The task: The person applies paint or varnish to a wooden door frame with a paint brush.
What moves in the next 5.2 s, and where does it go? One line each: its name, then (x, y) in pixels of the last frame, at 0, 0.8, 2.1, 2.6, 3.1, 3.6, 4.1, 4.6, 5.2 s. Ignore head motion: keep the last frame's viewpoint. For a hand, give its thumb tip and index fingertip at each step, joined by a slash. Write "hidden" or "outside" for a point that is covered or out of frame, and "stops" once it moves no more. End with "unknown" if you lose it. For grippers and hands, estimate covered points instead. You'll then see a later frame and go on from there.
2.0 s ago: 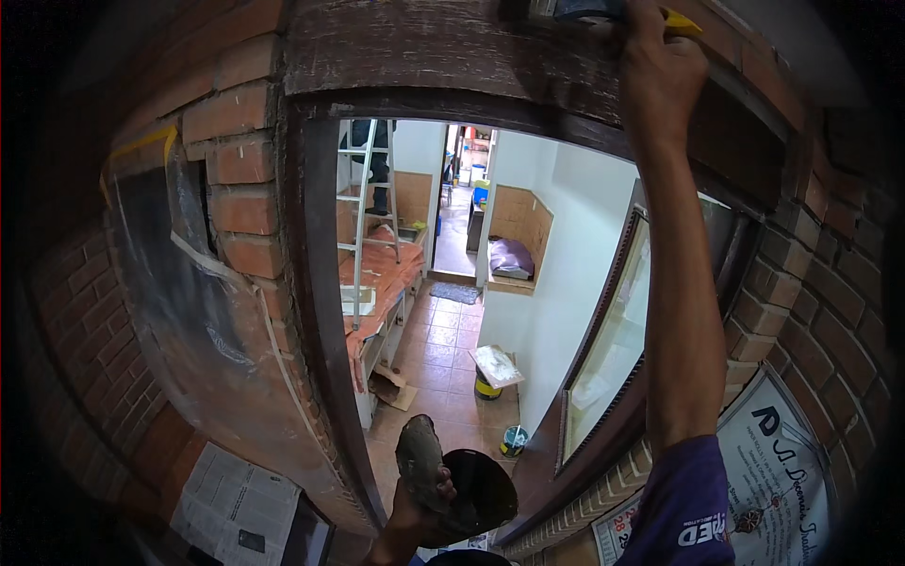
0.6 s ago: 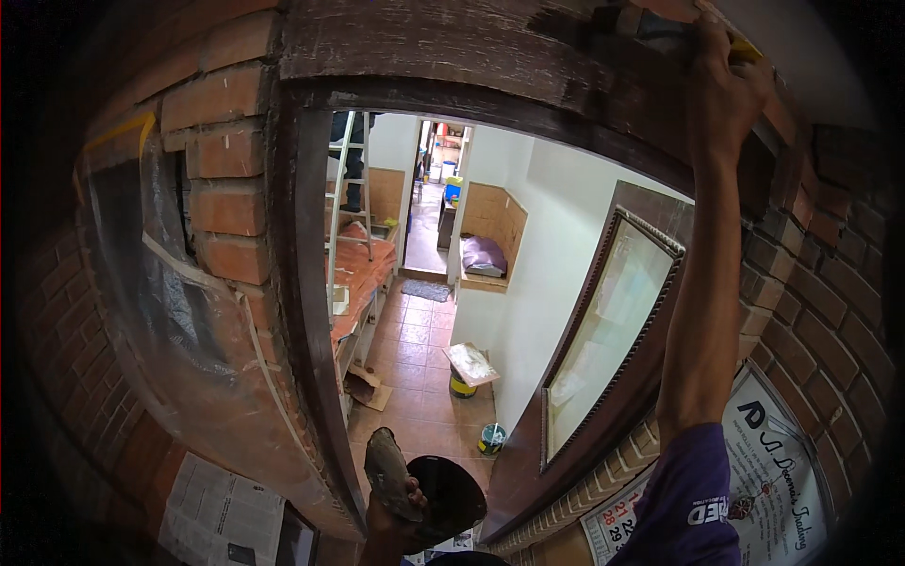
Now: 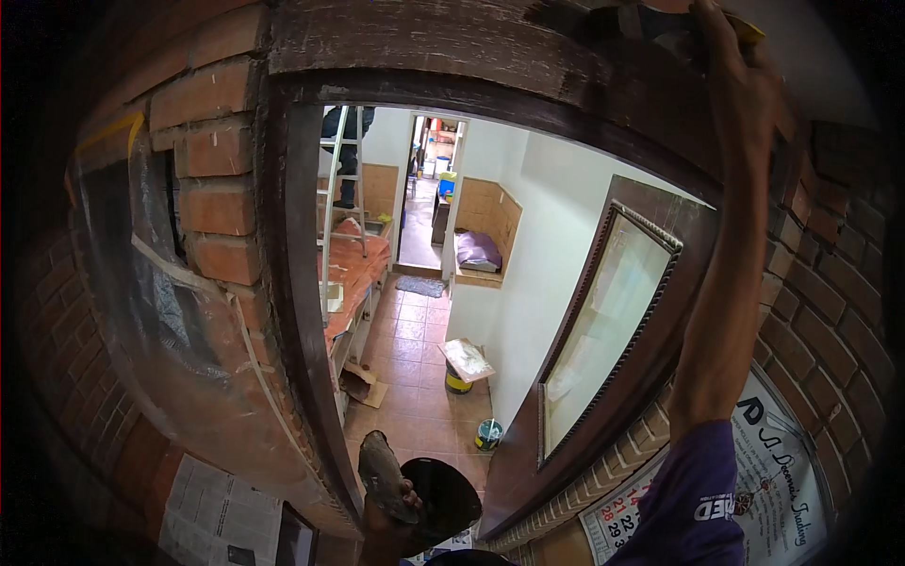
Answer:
paint brush with yellow-tipped handle: (665, 24) (662, 16) (661, 20) (680, 38) (690, 45) (699, 53) (708, 60) (670, 108) (625, 110)
open paint can with attached lid: (430, 499) (431, 504) (428, 503) (428, 505) (430, 508) (432, 507) (433, 508) (441, 508) (450, 512)
left hand: (375, 481)/(398, 480) (377, 486)/(400, 485) (378, 486)/(397, 483) (375, 490)/(395, 487) (376, 491)/(398, 487) (379, 490)/(399, 487) (380, 491)/(402, 491) (385, 493)/(410, 490) (399, 494)/(421, 497)
right hand: (716, 2)/(709, 30) outside/(690, 17) outside/(693, 16) (704, 16)/(699, 31) outside outside/(633, 10) (748, 60)/(737, 57) (694, 105)/(690, 106) (659, 104)/(653, 107)

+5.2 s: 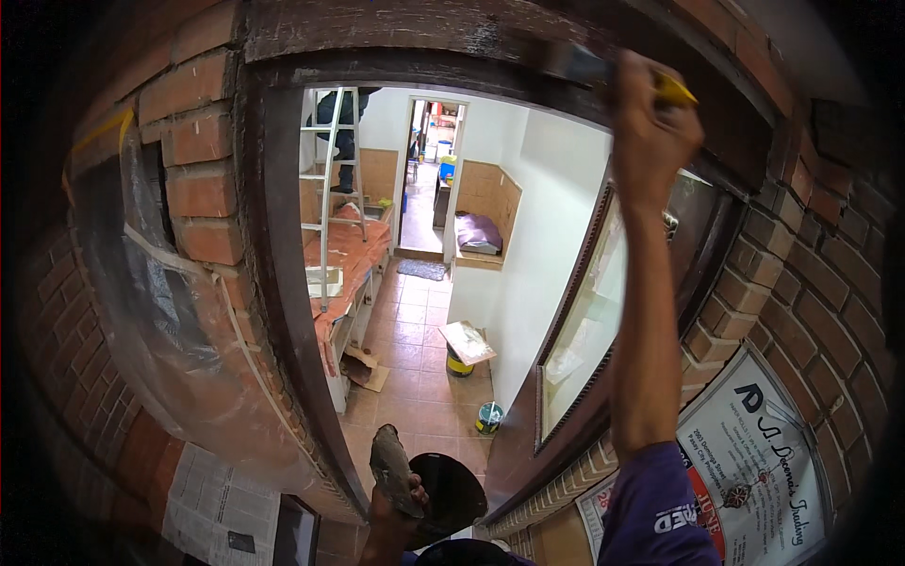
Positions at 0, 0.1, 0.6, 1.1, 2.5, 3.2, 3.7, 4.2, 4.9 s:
paint brush with yellow-tipped handle: (597, 71) (652, 90) (616, 66) (614, 30) (721, 76) outside (578, 4) (675, 110) (762, 133)
left hand: (386, 474)/(408, 478) (384, 472)/(405, 475) (381, 475)/(403, 474) (377, 476)/(403, 470) (367, 476)/(390, 472) (379, 474)/(402, 469) (383, 471)/(403, 469) (388, 471)/(406, 469) (399, 466)/(419, 463)
right hand: (633, 61)/(628, 67) (692, 87)/(686, 89) (656, 60)/(648, 67) (654, 17)/(642, 43) (745, 69)/(738, 74) outside/(596, 2) outside/(636, 15) (722, 109)/(708, 118) (790, 137)/(782, 140)

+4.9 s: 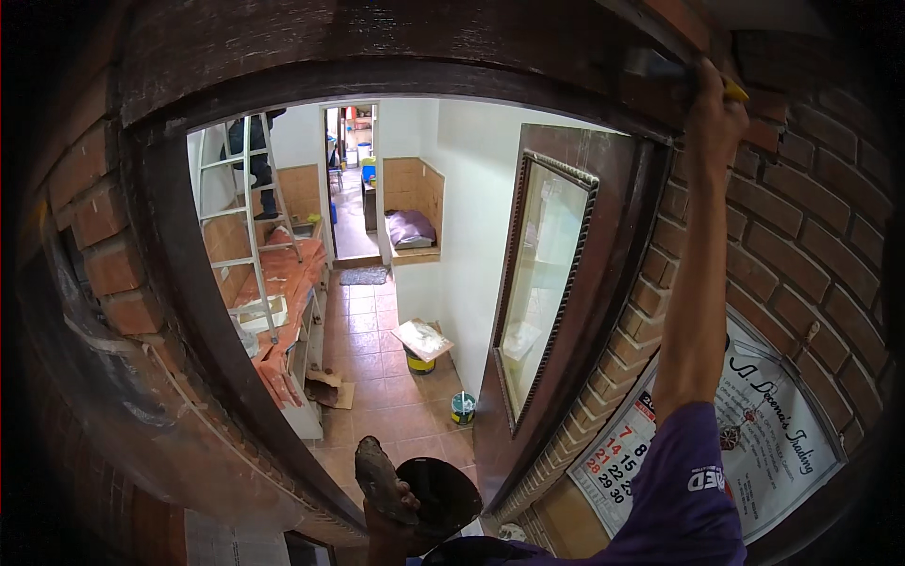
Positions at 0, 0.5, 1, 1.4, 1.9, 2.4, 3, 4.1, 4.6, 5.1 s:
paint brush with yellow-tipped handle: (670, 69) (678, 63) (706, 92) (721, 90) (717, 122) (708, 131) (705, 102) (721, 146) (690, 137) outside
open paint can with attached lid: (427, 498) (436, 496) (436, 495) (436, 495) (434, 495) (437, 496) stops
left hand: (372, 486)/(390, 479) (375, 488)/(399, 477) (372, 482)/(398, 471) (371, 482)/(398, 472) (368, 486)/(398, 478) (363, 486)/(397, 476) (368, 482)/(402, 475) (382, 481)/(404, 471) (405, 480)/(413, 473) (403, 479)/(411, 475)
right hand: (704, 67)/(695, 72) (722, 64)/(704, 68) (716, 87)/(715, 96) (744, 88)/(736, 90) (733, 116)/(728, 119) (728, 130)/(719, 136) (718, 99)/(717, 96) (743, 145)/(730, 153) (711, 129)/(710, 131) outside

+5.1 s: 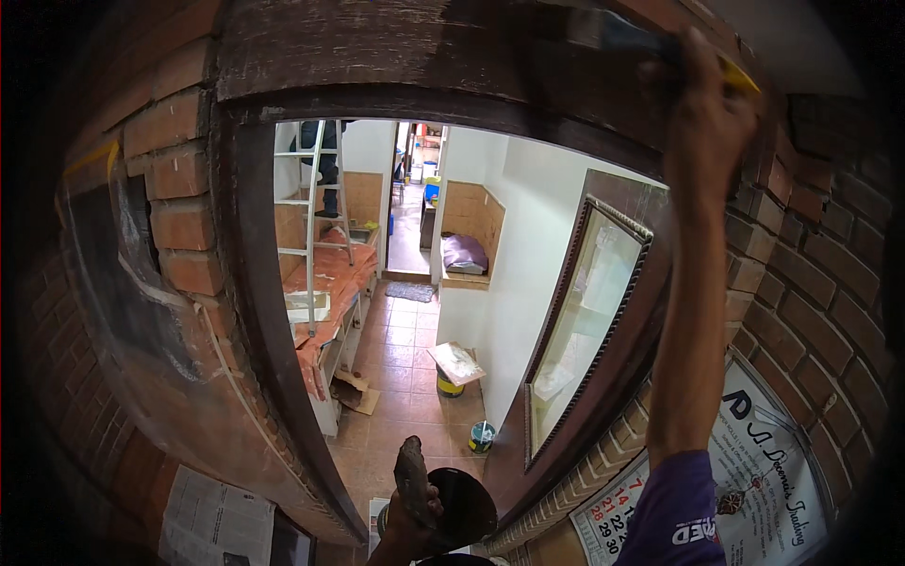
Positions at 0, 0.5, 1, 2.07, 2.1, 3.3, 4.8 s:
paint brush with yellow-tipped handle: (631, 38) (604, 39) outside (720, 86) (715, 86) (678, 172) (641, 56)
open paint can with attached lid: (450, 507) (434, 507) (427, 507) (424, 505) (427, 505) (435, 505) (422, 505)
left hand: (415, 485)/(424, 484) (393, 483)/(408, 485) (380, 486)/(395, 485) (375, 484)/(394, 483) (376, 484)/(395, 482) (387, 481)/(406, 478) (376, 482)/(392, 482)
right hand: (692, 42)/(673, 46) (634, 26)/(636, 43) outside/(615, 12) (747, 73)/(738, 75) (748, 78)/(741, 79) (727, 199)/(707, 189) (689, 49)/(671, 71)

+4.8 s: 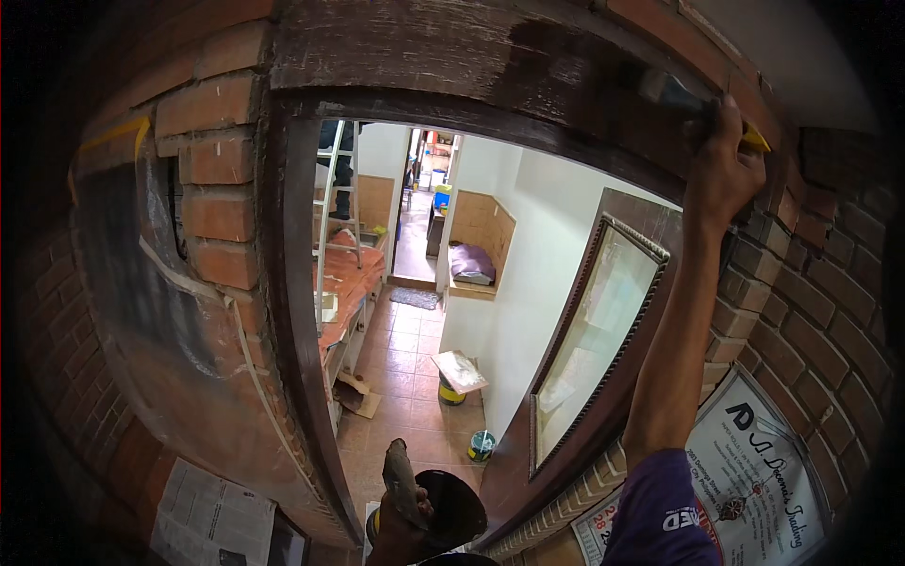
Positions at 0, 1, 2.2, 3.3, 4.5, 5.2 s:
paint brush with yellow-tipped handle: (684, 99) (575, 116) (756, 185) (610, 372) (526, 470) (437, 518)
open paint can with attached lid: (440, 509) (438, 510) (447, 508) (451, 506) (442, 511) (407, 506)
left hand: (394, 487)/(410, 487) (387, 487)/(407, 487) (411, 490)/(419, 486) (398, 481)/(421, 477) (428, 505)/(427, 497) (362, 492)/(381, 491)
right hand: (726, 98)/(708, 115) (613, 114)/(611, 115) (786, 187)/(776, 193) (654, 375)/(638, 374) (575, 465)/(567, 465) (448, 516)/(446, 510)

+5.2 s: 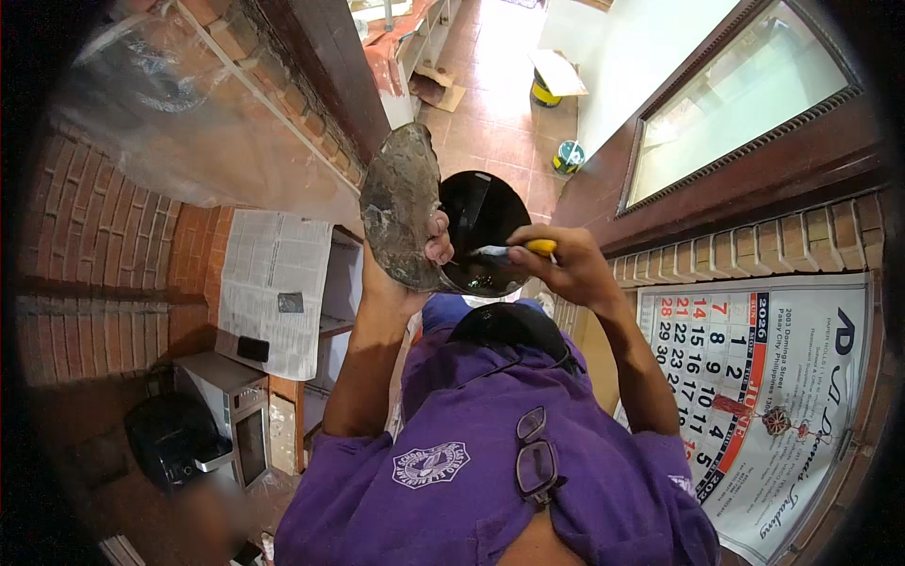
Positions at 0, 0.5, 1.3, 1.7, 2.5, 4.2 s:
paint brush with yellow-tipped handle: (503, 250) (489, 255) (572, 209) (581, 213) (775, 112) hidden
left hand: (398, 205)/(428, 203) (399, 208)/(439, 204) (380, 207)/(431, 202) (382, 210)/(424, 198) (400, 207)/(425, 206) (387, 220)/(418, 218)
right hand: (519, 251)/(518, 241) (486, 260)/(491, 250) (597, 198)/(594, 198) (605, 198)/(602, 201) (837, 156)/(815, 127) unknown

